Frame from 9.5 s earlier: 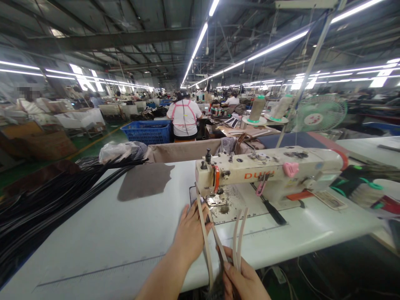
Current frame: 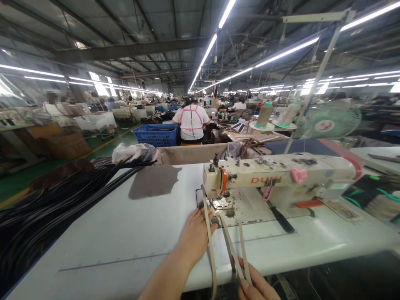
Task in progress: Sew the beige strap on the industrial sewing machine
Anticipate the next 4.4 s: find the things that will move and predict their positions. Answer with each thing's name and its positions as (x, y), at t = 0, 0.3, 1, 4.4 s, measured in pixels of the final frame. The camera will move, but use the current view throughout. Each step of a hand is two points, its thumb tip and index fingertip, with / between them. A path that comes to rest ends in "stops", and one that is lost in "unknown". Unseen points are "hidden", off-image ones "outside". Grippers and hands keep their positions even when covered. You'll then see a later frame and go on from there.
beige strap: (231, 247) (227, 246) (221, 243) (225, 247)
beige strap: hidden (238, 250) (231, 242) hidden
long beige strap: (210, 242) (210, 242) (210, 242) (196, 242)
left hand: (214, 223)/(215, 212) (215, 223)/(215, 211) (214, 222)/(216, 213) (201, 219)/(210, 218)

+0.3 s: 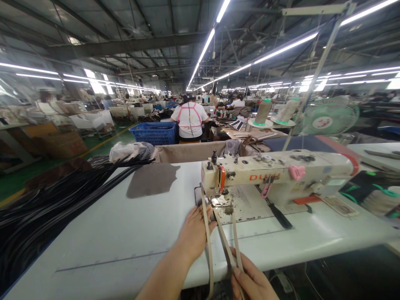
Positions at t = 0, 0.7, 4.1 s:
beige strap: (237, 247) (230, 239) hidden
long beige strap: (208, 240) (208, 240) (195, 240)
left hand: (213, 221)/(214, 209) (213, 220)/(214, 210) (200, 216)/(209, 215)
right hand: (233, 262)/(227, 250) (223, 252)/(223, 239) unknown

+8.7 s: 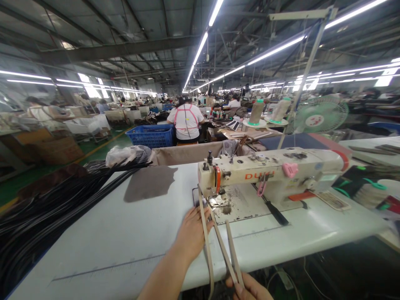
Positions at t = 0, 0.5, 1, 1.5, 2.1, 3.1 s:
beige strap: (223, 247) (219, 238) (215, 224) hidden hidden hidden
beige strap: hidden hidden hidden (224, 240) (218, 232) (220, 236)

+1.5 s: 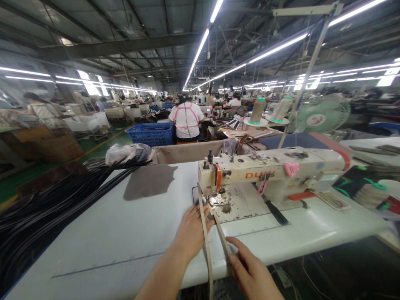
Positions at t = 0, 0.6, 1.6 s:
beige strap: (223, 238) (218, 231) (219, 235)
right hand: (230, 251)/(225, 239) (224, 240)/(218, 230) (227, 250)/(220, 244)

